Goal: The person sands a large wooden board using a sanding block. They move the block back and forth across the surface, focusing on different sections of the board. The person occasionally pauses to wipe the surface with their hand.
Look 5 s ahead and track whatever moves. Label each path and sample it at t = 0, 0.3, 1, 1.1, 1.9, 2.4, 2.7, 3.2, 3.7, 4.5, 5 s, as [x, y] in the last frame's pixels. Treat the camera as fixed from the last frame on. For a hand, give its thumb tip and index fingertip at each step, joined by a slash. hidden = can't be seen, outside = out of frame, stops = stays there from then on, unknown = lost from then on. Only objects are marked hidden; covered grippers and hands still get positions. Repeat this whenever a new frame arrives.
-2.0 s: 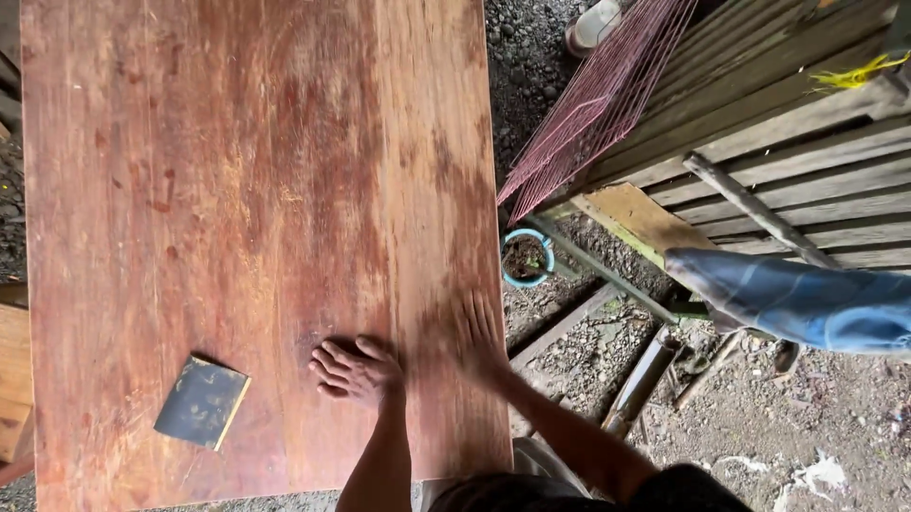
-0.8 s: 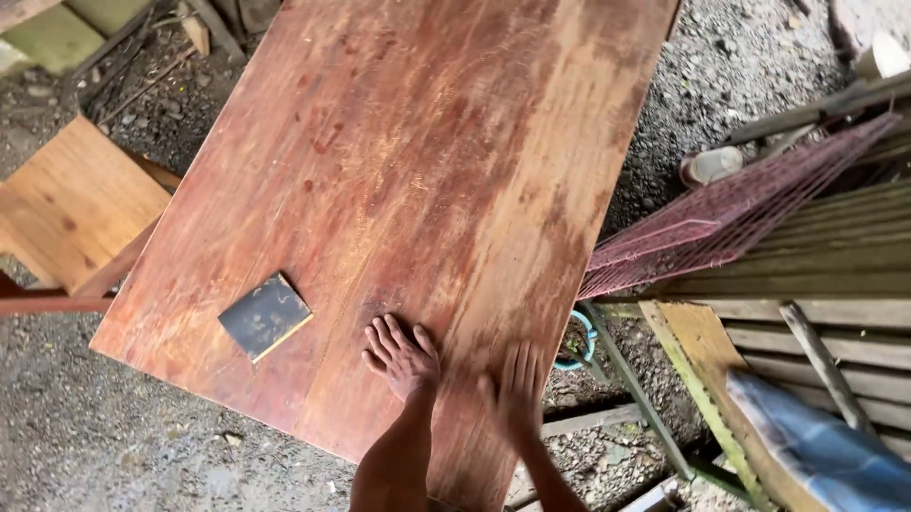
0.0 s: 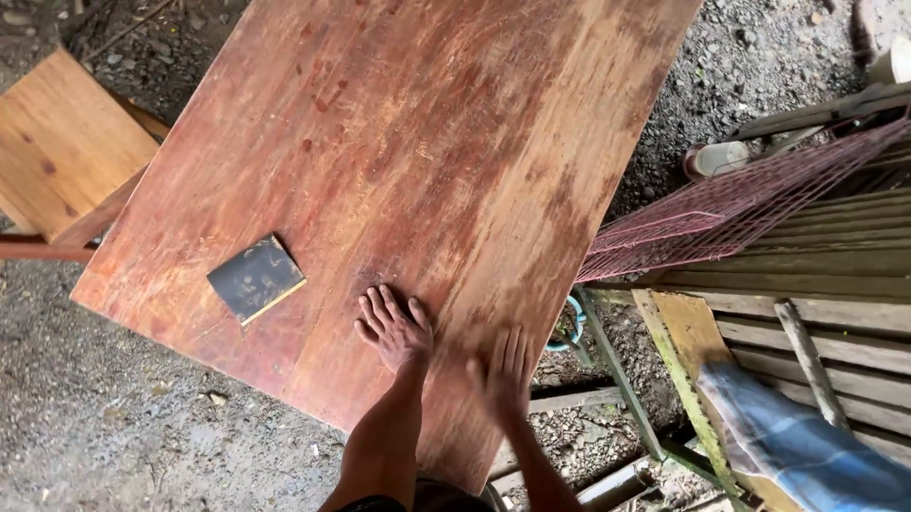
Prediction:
small piece of sandpaper: [505, 364] [535, 296] [547, 272] [524, 319] [503, 387] [522, 345] [520, 335] [527, 290] [480, 413] [482, 408] [481, 394]
right hand: [469, 357]/[506, 327] [498, 291]/[534, 267] [506, 265]/[546, 241] [487, 312]/[525, 285] [464, 371]/[502, 343] [488, 329]/[525, 306] [494, 326]/[522, 307] [496, 291]/[516, 269] [439, 406]/[476, 380] [452, 392]/[490, 369] [447, 382]/[485, 361]

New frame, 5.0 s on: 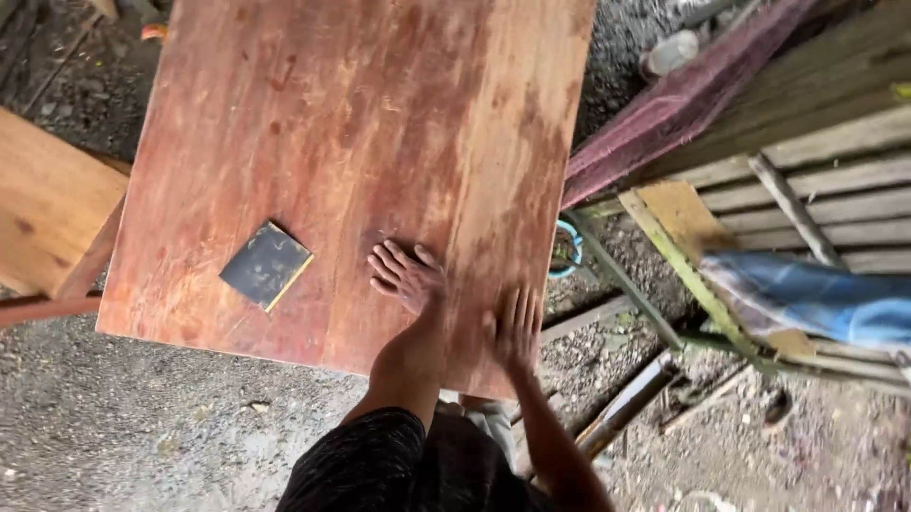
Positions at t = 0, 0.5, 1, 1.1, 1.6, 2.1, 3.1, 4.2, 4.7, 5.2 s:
small piece of sandpaper: [518, 319] [519, 338] [517, 333] [533, 288] [530, 299] [520, 336] [518, 378] [528, 380] [535, 354] [542, 283]
right hand: [484, 316]/[514, 289] [486, 328]/[518, 302] [483, 326]/[512, 300] [500, 287]/[531, 261] [500, 298]/[529, 271] [487, 335]/[513, 304] [480, 369]/[508, 338] [495, 373]/[521, 342] [499, 348]/[530, 318] [503, 282]/[537, 253]

